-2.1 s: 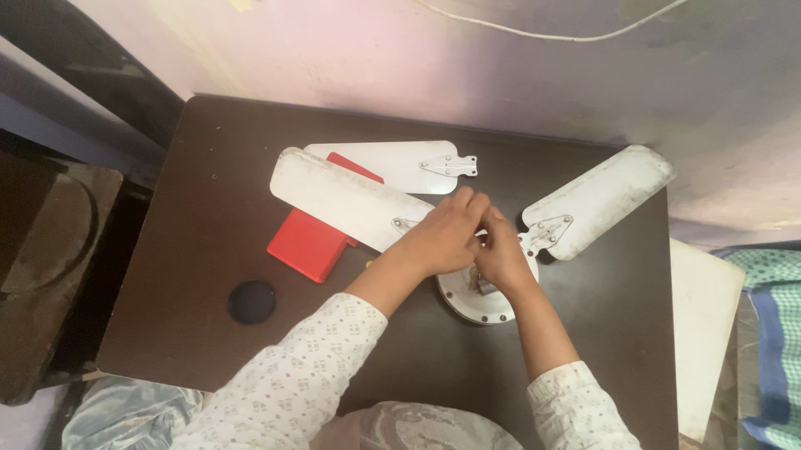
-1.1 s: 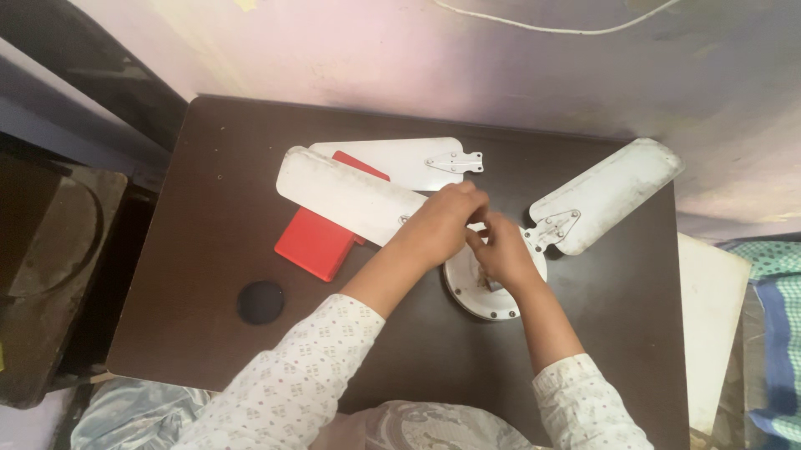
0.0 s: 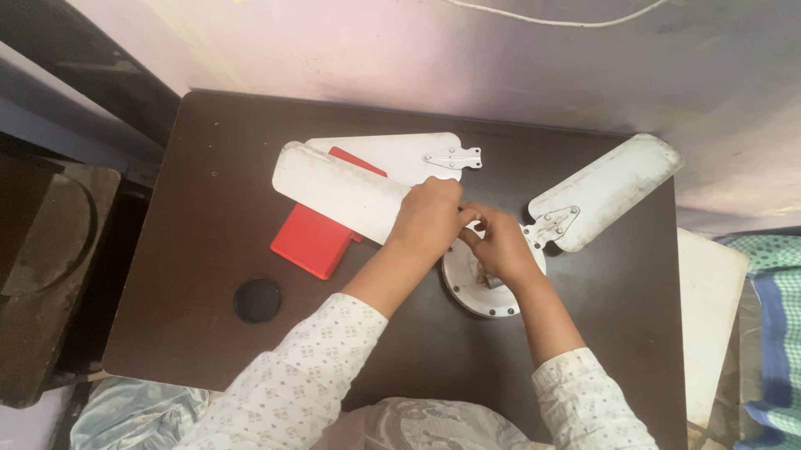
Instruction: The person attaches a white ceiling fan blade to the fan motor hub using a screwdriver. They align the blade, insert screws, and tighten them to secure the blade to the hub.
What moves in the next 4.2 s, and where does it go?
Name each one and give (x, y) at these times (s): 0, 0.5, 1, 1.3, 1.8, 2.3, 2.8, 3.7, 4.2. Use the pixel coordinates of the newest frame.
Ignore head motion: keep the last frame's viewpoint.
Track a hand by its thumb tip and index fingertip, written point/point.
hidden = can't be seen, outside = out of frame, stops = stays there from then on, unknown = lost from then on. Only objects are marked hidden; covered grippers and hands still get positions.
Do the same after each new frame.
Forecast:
black-handled screwdriver: (463, 212) (474, 209) (482, 225) (478, 230) (489, 233) (491, 232) (472, 249) (477, 250) (483, 255)
left hand: (468, 216)/(450, 210) (483, 223)/(482, 206) (419, 249)/(414, 258) (425, 244)/(427, 234) stops
right hand: (455, 232)/(454, 219) (469, 227)/(469, 196) (509, 235)/(500, 230) (502, 234)/(499, 230) (495, 242)/(501, 239) (490, 232)/(495, 232) (503, 263)/(468, 244) (501, 268)/(487, 252) (482, 269)/(498, 251)

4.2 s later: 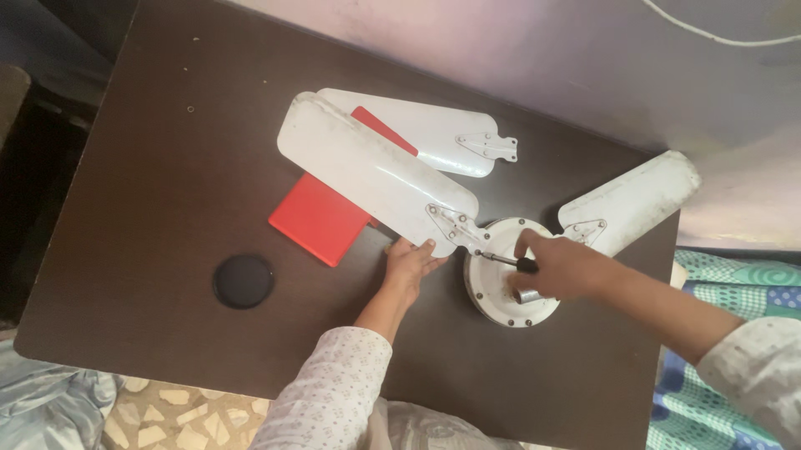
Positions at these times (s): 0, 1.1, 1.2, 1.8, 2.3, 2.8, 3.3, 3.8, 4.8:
white fan motor hub with two blades: (514, 273) (514, 273) (514, 273) (514, 273) (514, 273) (510, 250) (507, 249) (525, 273) (590, 296)
black-handled screwdriver: (517, 262) (518, 257) (517, 258) (560, 279) (553, 260) (521, 257) (518, 265) (533, 297) (569, 318)
left hand: (431, 241)/(431, 233) (431, 242)/(431, 234) (431, 242)/(431, 235) (394, 272)/(372, 223) (437, 268)/(417, 263) (444, 245)/(424, 236) (443, 257)/(423, 241) (459, 278)/(446, 254) (527, 253)/(531, 231)
right hand: (520, 278)/(530, 260) (524, 269)/(525, 264) (523, 267)/(522, 263) (577, 295)/(570, 279) (548, 264)/(555, 250) (523, 282)/(537, 253) (516, 288)/(531, 259) (526, 314)/(543, 288) (543, 322)/(571, 326)

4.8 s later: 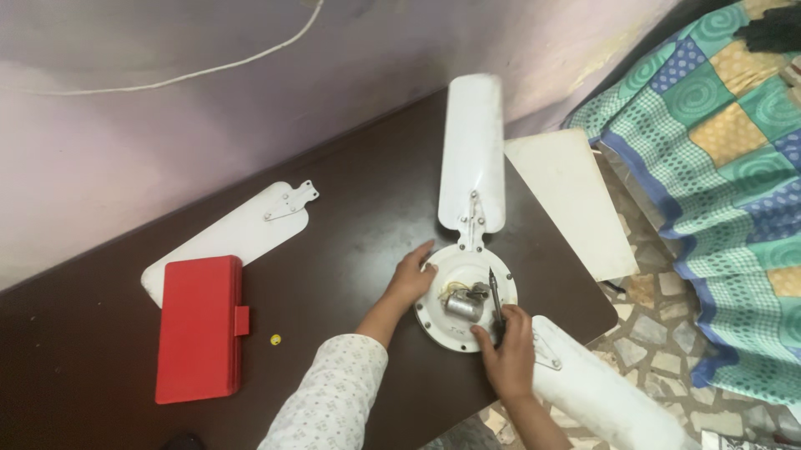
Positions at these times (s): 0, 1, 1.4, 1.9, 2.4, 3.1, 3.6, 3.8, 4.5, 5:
white fan motor hub with two blades: (466, 297) (440, 260) (429, 260) stops
single white fan blade: (233, 239) (233, 239) (233, 239) (233, 239) (243, 249) (264, 242) (304, 210) (279, 231) (275, 294) (297, 282)
black-handled screwdriver: (496, 306) (463, 270) (437, 266) (349, 282) (372, 257) (375, 193) (441, 193) (441, 222) (433, 240) (426, 255)
left hand: (434, 268)/(430, 243) (403, 267)/(392, 251) (370, 279)/(351, 256) (281, 283)/(233, 233) (304, 253)/(272, 195) (274, 298)/(231, 262) (321, 272)/(320, 291) (343, 257)/(348, 247) (320, 285)/(320, 278) (339, 296)/(364, 311)
right hand: (473, 327)/(503, 311) (438, 291)/(464, 277) (423, 283)/(432, 276) (351, 299)/(356, 282) (370, 269)/(376, 262) (356, 198)/(370, 189) (414, 192)/(433, 185) (414, 220)/(432, 214) (438, 247)/(430, 245) (433, 263)/(427, 251)

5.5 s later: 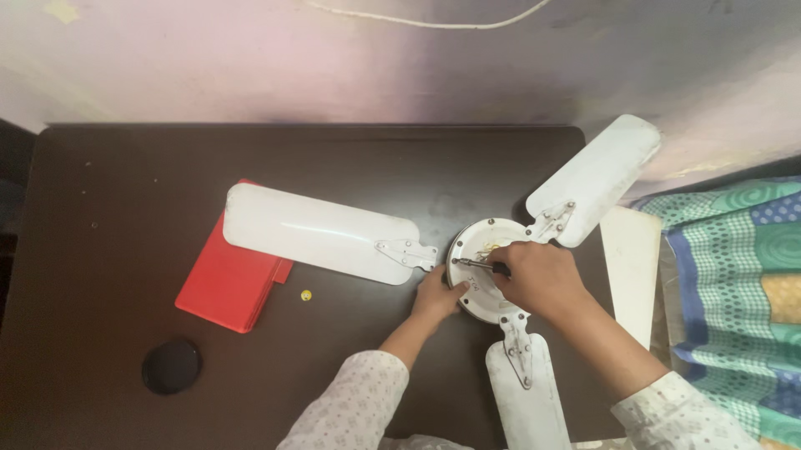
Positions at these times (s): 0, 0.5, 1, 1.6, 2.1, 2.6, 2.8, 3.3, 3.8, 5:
black-handled screwdriver: (492, 266) (482, 259) (481, 266) (481, 263) (462, 279) (431, 251) (446, 253) (486, 256) (497, 259) (497, 256)
left hand: (467, 286)/(455, 272) (469, 287)/(455, 268) (471, 288)/(453, 267) (474, 288)/(458, 271) (465, 281)/(460, 270) (433, 282)/(430, 255) (436, 263)/(446, 257) (452, 245)/(464, 256) (462, 282)/(445, 261) (478, 283)/(460, 262)
right hand: (500, 276)/(491, 263) (479, 256)/(503, 252) (485, 275)/(506, 272) (481, 278)/(500, 266) (486, 271)/(486, 264) (456, 297)/(459, 278) (459, 280)/(462, 261) (493, 271)/(497, 254) (502, 267)/(498, 256) (500, 262)/(505, 257)

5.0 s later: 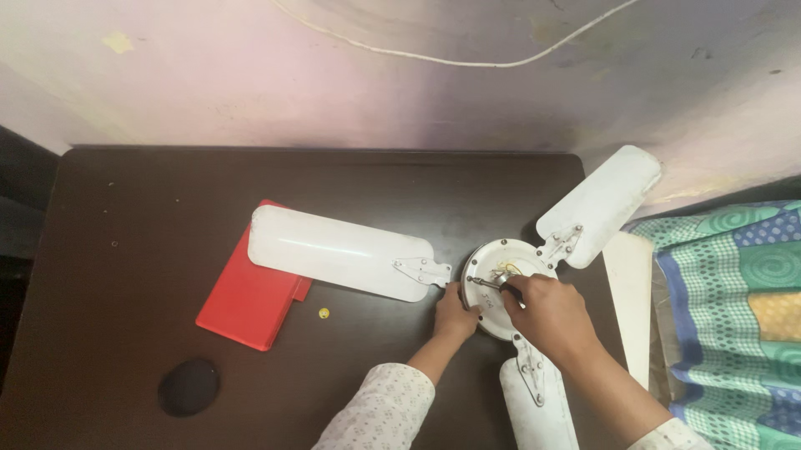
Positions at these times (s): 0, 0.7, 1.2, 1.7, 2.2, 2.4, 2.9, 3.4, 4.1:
black-handled screwdriver: (503, 286) (495, 285) (495, 284) (491, 285) (481, 271) (485, 272) (498, 272) (489, 281) (497, 281)
left hand: (480, 309)/(462, 287) (479, 311)/(460, 288) (481, 312)/(459, 286) (474, 308)/(458, 288) (475, 303)/(455, 266) (470, 277)/(465, 268) (482, 281)/(478, 273) (463, 282)/(474, 269) (471, 292)/(475, 275)
right hand: (506, 293)/(510, 287) (499, 282)/(502, 275) (494, 282)/(507, 271) (499, 287)/(506, 282) (495, 283)/(482, 257) (485, 283)/(469, 265) (499, 278)/(502, 259) (503, 272)/(502, 268) (504, 284)/(499, 263)

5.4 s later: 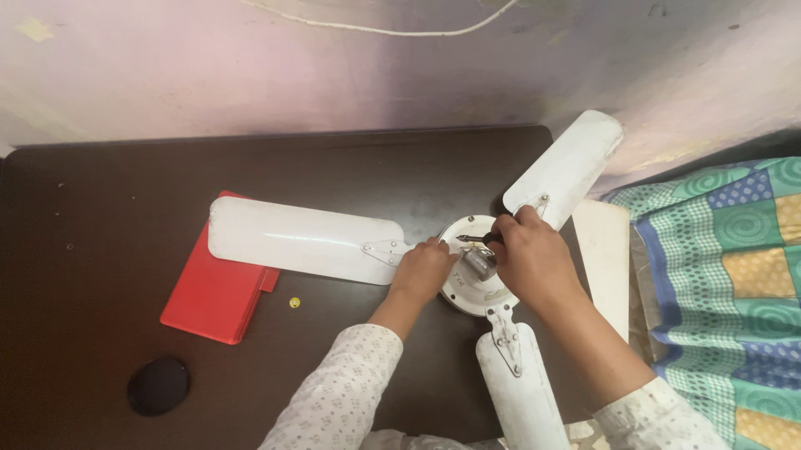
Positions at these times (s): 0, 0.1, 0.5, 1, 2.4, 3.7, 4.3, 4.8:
black-handled screwdriver: (488, 239) (488, 237) (488, 238) (472, 249) (465, 249) (457, 245) stops
right hand: (494, 245)/(499, 232) (495, 244)/(500, 230) (494, 246)/(498, 231) (484, 257)/(482, 242) (466, 253)/(478, 239) (461, 236)/(470, 227) (466, 239)/(458, 231) (474, 250)/(463, 240)

